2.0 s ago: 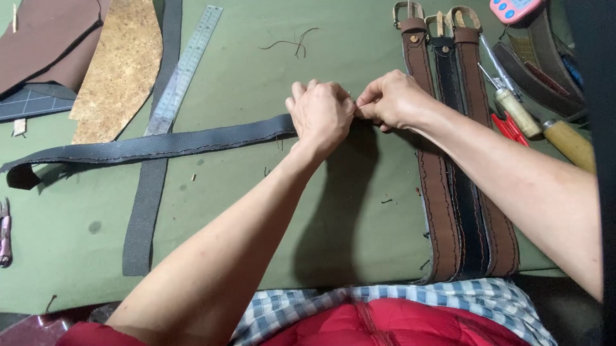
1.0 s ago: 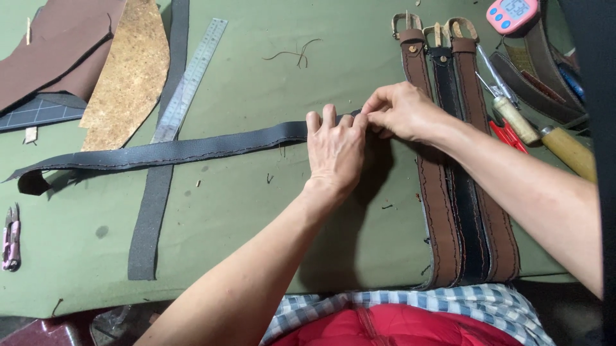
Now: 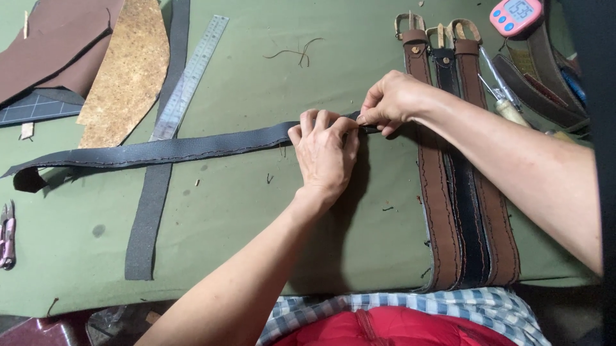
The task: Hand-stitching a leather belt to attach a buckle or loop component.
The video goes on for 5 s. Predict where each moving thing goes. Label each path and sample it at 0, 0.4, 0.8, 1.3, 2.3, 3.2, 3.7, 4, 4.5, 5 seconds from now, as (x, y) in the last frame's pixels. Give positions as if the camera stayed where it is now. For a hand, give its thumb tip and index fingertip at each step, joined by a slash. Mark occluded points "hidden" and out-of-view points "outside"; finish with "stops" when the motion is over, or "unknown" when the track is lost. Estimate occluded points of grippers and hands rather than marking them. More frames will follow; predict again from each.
left hand: (355, 135)/(353, 133) (354, 137)/(354, 134) (354, 138)/(351, 136) (351, 132)/(347, 132) (346, 123)/(342, 124) (355, 115)/(350, 118) (354, 117)/(353, 117) (356, 126)/(356, 122) (350, 124)/(353, 117) (351, 126)/(356, 123)

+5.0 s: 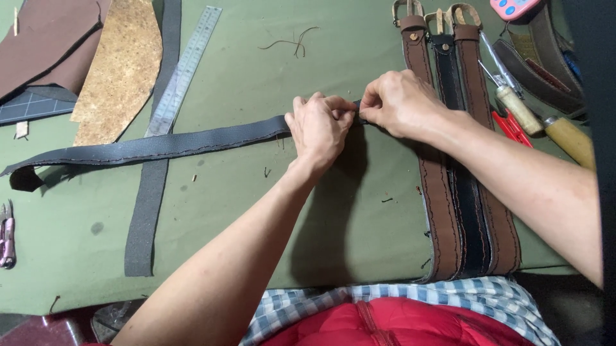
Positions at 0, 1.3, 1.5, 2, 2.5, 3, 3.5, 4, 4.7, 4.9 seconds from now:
left hand: (349, 115)/(353, 112) (353, 116)/(355, 111) (353, 116)/(355, 110) (352, 115)/(353, 108) (353, 113)/(353, 114) (351, 110)/(349, 113) (355, 112)/(350, 117) (357, 113)/(350, 117) (353, 114)/(348, 117) (379, 123)/(354, 125)
right hand: (370, 114)/(366, 118) (367, 119)/(371, 124) (368, 121)/(370, 122) (368, 122)/(370, 120) (368, 120)/(372, 121) (361, 121)/(365, 122) (365, 124)/(363, 121) (372, 112)/(362, 105) (366, 114)/(364, 108) (359, 110)/(361, 111)

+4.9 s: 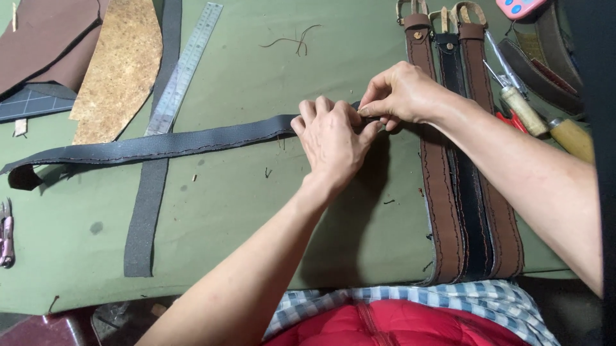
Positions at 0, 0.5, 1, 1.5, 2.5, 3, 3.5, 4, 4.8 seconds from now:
left hand: (380, 125)/(355, 126) (360, 119)/(359, 121) (347, 117)/(347, 122) (350, 105)/(350, 108) (356, 116)/(356, 110) (356, 115)/(355, 112) (356, 116)/(355, 112) (356, 109)/(357, 108) (352, 109)/(350, 106)

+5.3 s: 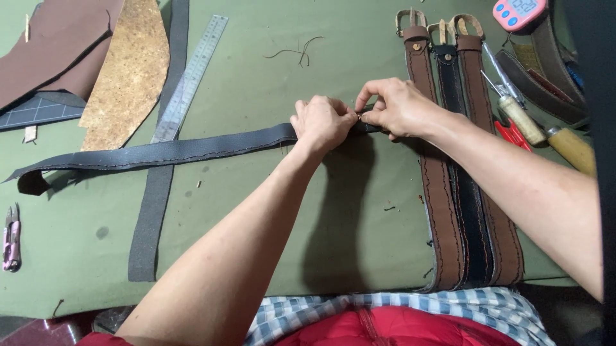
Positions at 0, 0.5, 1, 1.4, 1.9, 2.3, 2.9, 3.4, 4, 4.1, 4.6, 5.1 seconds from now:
right hand: (368, 120)/(361, 113) (367, 119)/(363, 114) (368, 116)/(371, 121) (369, 121)/(362, 114) (358, 118)/(361, 116) (364, 116)/(368, 119) (369, 128)/(372, 131) (369, 123)/(367, 127) (366, 125)/(367, 126) (365, 126)/(366, 126) (386, 127)/(379, 125) (368, 121)/(360, 114)

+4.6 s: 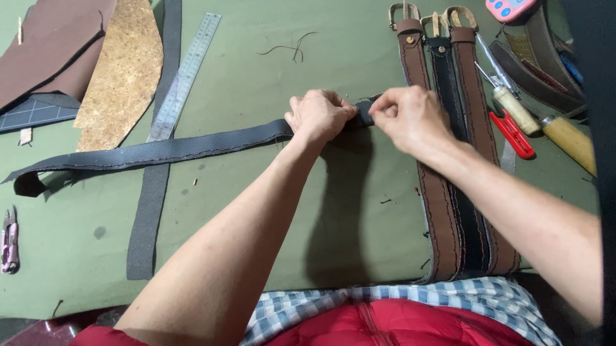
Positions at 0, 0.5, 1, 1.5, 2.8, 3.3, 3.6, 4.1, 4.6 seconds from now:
left hand: (356, 110)/(349, 108) (352, 112)/(347, 111) (355, 120)/(349, 111) (355, 118)/(350, 111) (347, 110)/(345, 109) (343, 118)/(344, 109) (345, 121)/(343, 108) (346, 113)/(346, 111) (349, 113)/(347, 111)
right hand: (381, 120)/(375, 118) (363, 115)/(355, 107) (369, 111)/(361, 103) (374, 120)/(371, 120) (373, 118)/(368, 117) (365, 117)/(359, 110) (367, 118)/(359, 111) (365, 120)/(358, 112) (365, 106)/(358, 107)

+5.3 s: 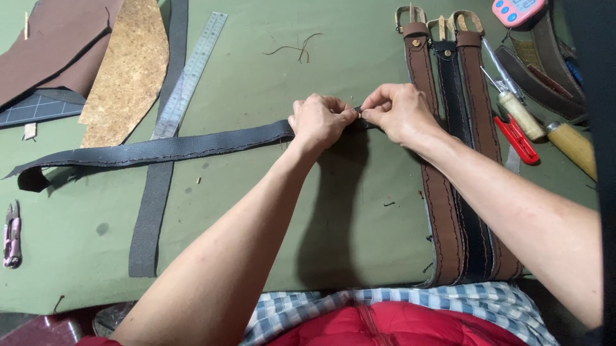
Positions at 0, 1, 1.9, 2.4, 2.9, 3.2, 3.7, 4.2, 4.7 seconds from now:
right hand: (369, 118)/(364, 110) (367, 120)/(361, 113) (368, 115)/(364, 116) (368, 119)/(368, 120) (372, 117)/(370, 118) (375, 119)/(369, 120) (378, 120)/(373, 119) (376, 121)/(369, 129) (378, 119)/(373, 130)

